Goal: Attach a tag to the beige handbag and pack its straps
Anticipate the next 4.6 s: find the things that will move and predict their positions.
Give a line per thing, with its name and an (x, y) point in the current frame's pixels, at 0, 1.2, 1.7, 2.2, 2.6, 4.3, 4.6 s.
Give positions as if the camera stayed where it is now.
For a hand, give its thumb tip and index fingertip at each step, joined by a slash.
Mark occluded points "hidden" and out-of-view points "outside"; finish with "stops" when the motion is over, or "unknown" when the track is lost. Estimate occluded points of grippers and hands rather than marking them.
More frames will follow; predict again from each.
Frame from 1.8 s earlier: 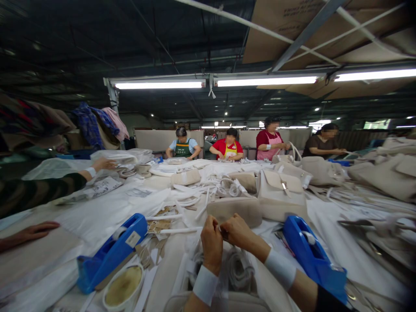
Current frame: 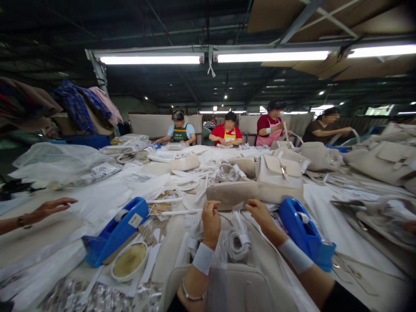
beige handbag with wrapped, coiled straps: (224, 284) (210, 297) (211, 298) (210, 306) (209, 297) (219, 218) (213, 170)
left hand: (214, 216)/(221, 205) (192, 268)/(189, 251) (193, 266)/(189, 255) (191, 274)/(194, 246) (189, 278)/(193, 239) (203, 210)/(201, 199) (200, 173)/(199, 172)
right hand: (243, 203)/(244, 203) (243, 271)/(248, 273) (245, 265)/(247, 267) (245, 274)/(241, 264) (248, 279)/(245, 258) unknown

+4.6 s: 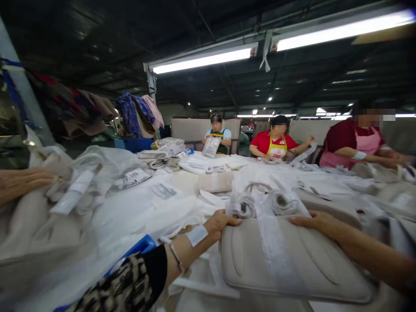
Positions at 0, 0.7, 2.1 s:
beige handbag with wrapped, coiled straps: (283, 251) (216, 162) (228, 157)
left hand: (243, 224)/(240, 216) (206, 158)/(203, 158) (297, 249)/(309, 235)
right hand: (288, 219)/(291, 221) (226, 156)/(233, 156) unknown

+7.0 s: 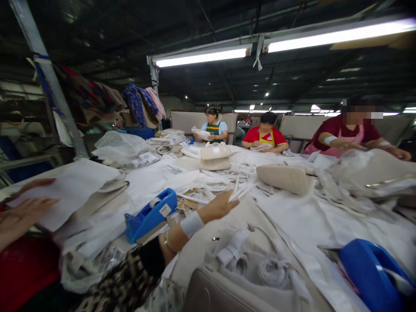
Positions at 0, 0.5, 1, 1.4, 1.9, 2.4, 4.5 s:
beige handbag with gold clasp: hidden (240, 282) (251, 301) (250, 299) (251, 301) (249, 297) (231, 295)
left hand: (236, 202)/(235, 192) (215, 311)/(216, 271) (216, 278)/(212, 247) (221, 264)/(214, 226) (225, 262)/(217, 226) (226, 260)/(218, 227) (213, 302)/(212, 266)

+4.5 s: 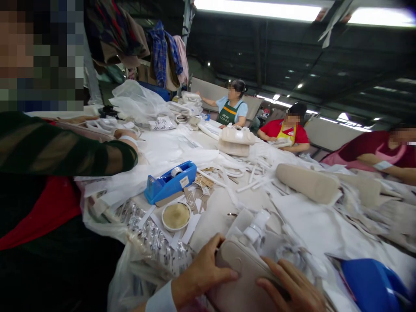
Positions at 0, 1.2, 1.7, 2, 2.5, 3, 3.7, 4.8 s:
beige handbag with gold clasp: (254, 277) (276, 293) (303, 308) (310, 311) (292, 304) (278, 299) (268, 295) (264, 276)
left hand: (239, 281)/(233, 247) (250, 248)/(235, 224) unknown
right hand: (263, 280)/(265, 260) outside outside outside outside (329, 311)/(335, 284) (311, 293)/(322, 273) (296, 265)/(305, 246)

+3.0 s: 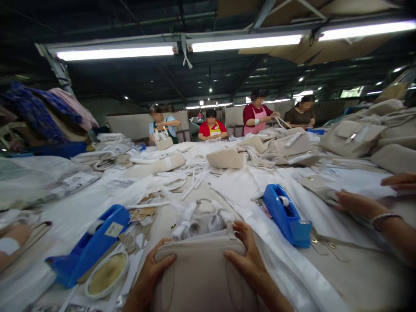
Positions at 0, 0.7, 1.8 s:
beige handbag with gold clasp: (200, 273) (202, 275) (204, 260)
left hand: (174, 254)/(175, 251) (179, 249)/(175, 249) (177, 244)/(181, 230)
right hand: (228, 250)/(235, 226) (230, 244)/(239, 222) (222, 231)/(223, 212)

